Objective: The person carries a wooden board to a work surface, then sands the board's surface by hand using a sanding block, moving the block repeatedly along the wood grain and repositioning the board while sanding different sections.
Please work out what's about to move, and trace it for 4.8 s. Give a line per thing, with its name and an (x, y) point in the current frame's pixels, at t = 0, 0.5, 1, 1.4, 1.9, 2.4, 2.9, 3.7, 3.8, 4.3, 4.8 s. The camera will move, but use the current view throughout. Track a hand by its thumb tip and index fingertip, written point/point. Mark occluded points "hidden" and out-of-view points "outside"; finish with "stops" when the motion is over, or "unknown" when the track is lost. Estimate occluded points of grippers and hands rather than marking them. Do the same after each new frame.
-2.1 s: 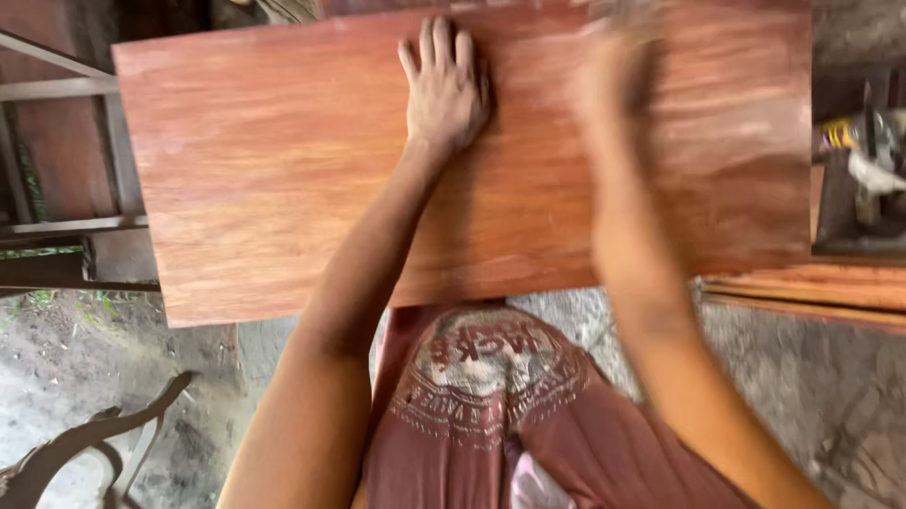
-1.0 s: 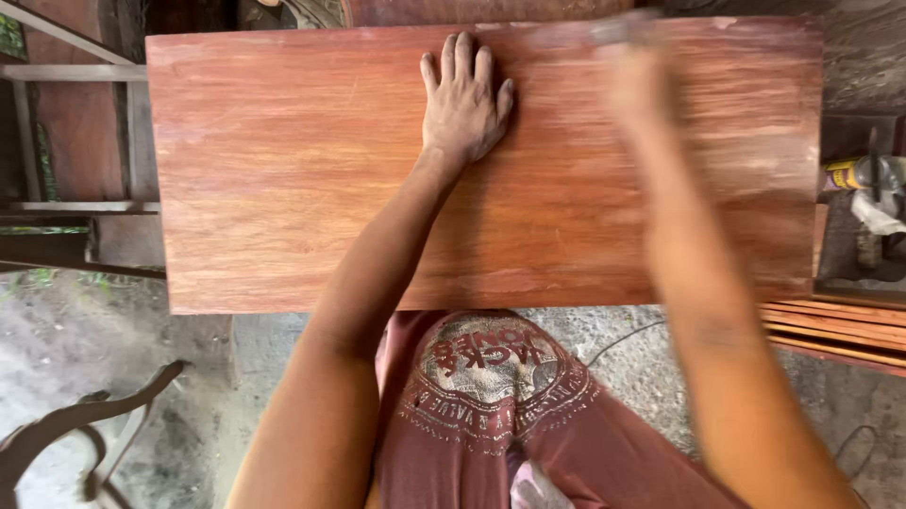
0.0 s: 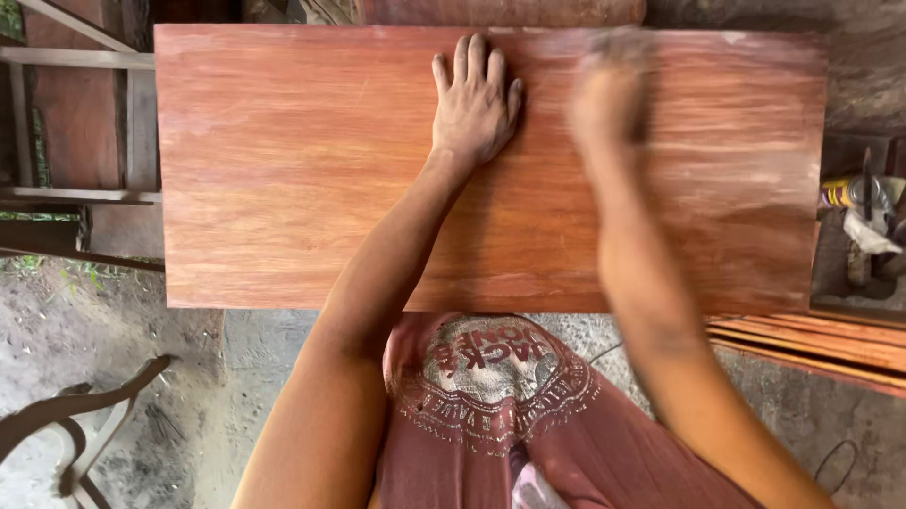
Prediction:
sandpaper sanding block: (617, 44) (555, 50) (618, 46) (620, 52) (752, 52) (770, 53) (755, 54) (713, 51) (710, 51) (707, 53) (787, 123)
right hand: (613, 51)/(617, 45) (575, 63)/(581, 37) (630, 50)/(638, 32) (631, 61)/(628, 46) (704, 50)/(728, 17) (728, 41)/(749, 19) (727, 41)/(742, 29) (762, 37)/(764, 34) (694, 48)/(702, 38) (699, 59)/(701, 48) (739, 116)/(760, 99)

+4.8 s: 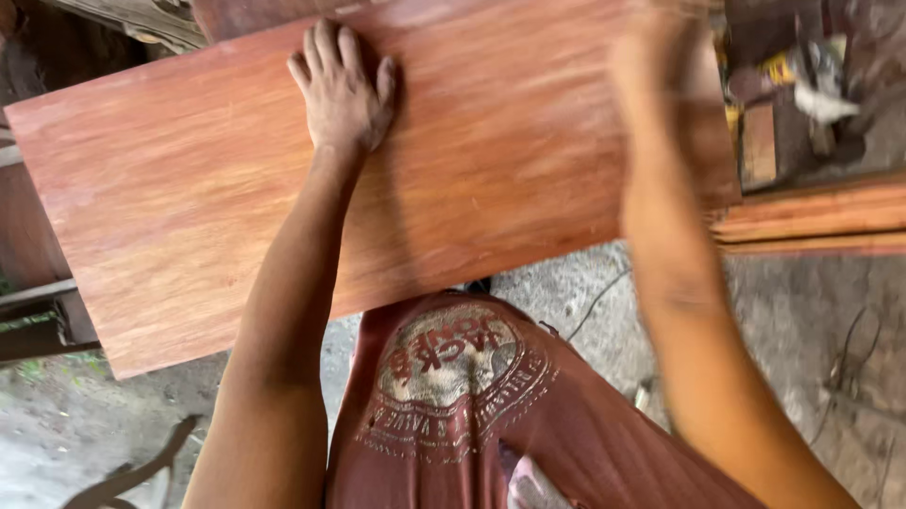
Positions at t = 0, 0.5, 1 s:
sandpaper sanding block: (671, 7) (553, 154) (456, 269)
left hand: (389, 63)/(345, 32) (393, 57)/(345, 24) (371, 157)/(365, 136)
right hand: (623, 15)/outside (565, 184)/(576, 159) (468, 295)/(469, 265)

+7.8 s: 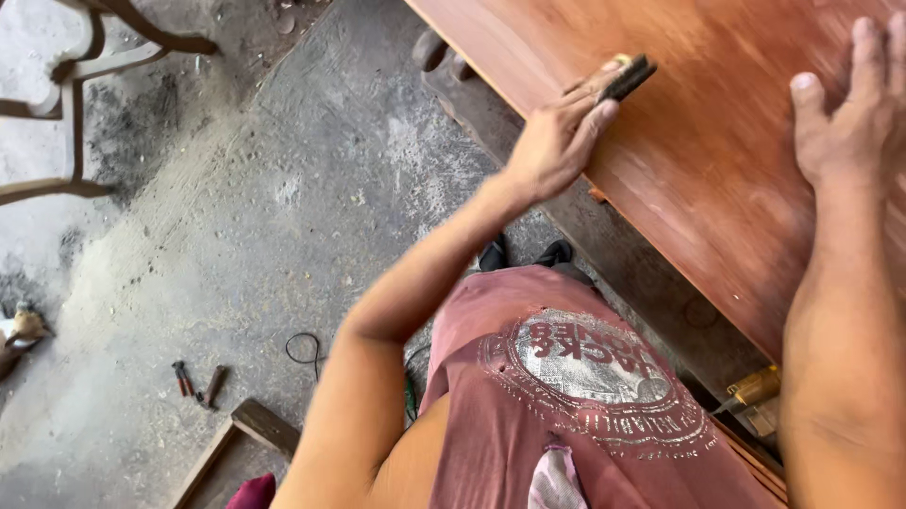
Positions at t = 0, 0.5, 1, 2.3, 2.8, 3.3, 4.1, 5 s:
sandpaper sanding block: (623, 78) (629, 95) (626, 103) (593, 94) (621, 96) (593, 19) outside (491, 108)
left hand: (581, 93)/(592, 66) (468, 122)/(619, 85) (465, 137)/(620, 85) (573, 123)/(612, 95) (601, 113)/(636, 75) (586, 63)/(610, 8) (480, 30)/outside (476, 103)/(477, 70)

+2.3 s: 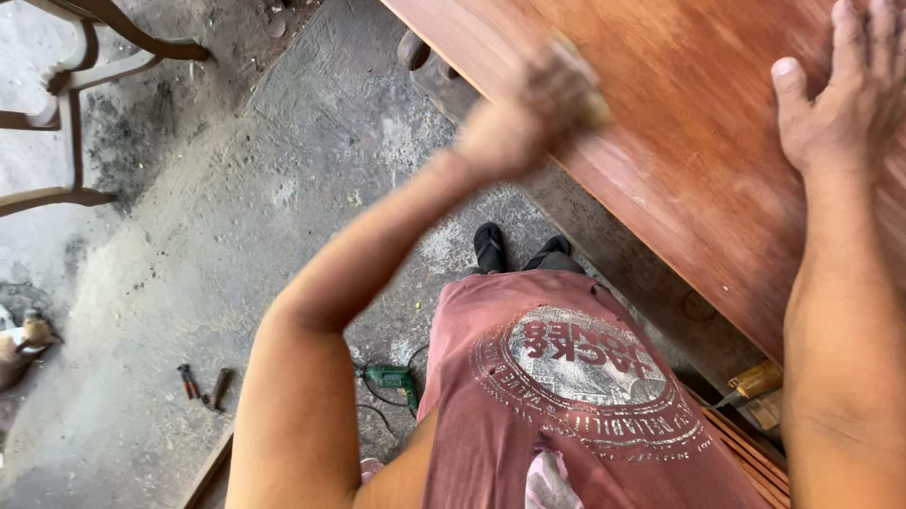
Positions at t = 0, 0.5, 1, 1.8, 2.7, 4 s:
sandpaper sanding block: (575, 85) (603, 87) (571, 9) outside (469, 102) (502, 146)
left hand: (556, 115)/(594, 85) (584, 104)/(617, 65) (566, 54)/outside (460, 25)/outside (452, 98)/(452, 64) (484, 131)/(522, 108)
right hand: (779, 72)/(842, 8) (783, 82)/(842, 24) (779, 68)/(845, 7) (808, 51)/(841, 9) (486, 110)/(492, 116) (532, 155)/(522, 190)

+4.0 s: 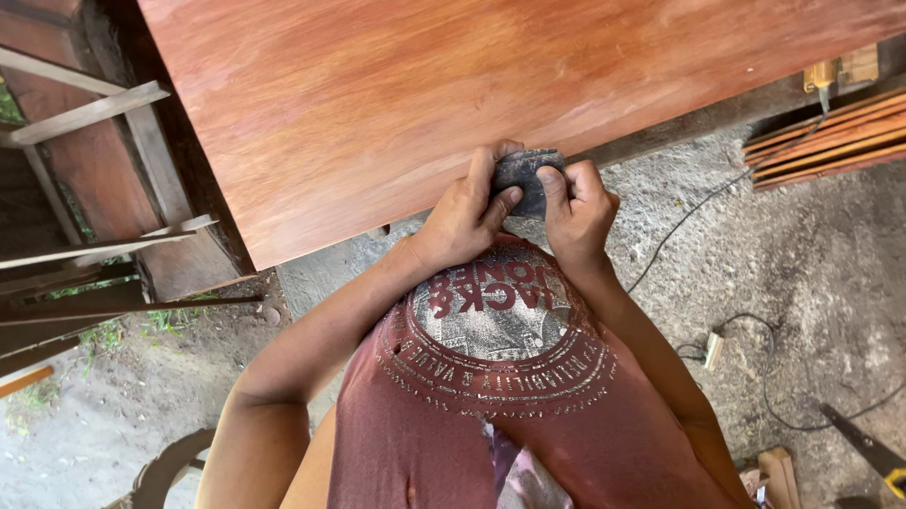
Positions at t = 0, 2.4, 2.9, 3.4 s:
sandpaper sanding block: (527, 181) (734, 21) (718, 13) outside
right hand: (546, 161)/(565, 183) (671, 30)/(665, 22) (636, 49)/(629, 25) (612, 20)/outside

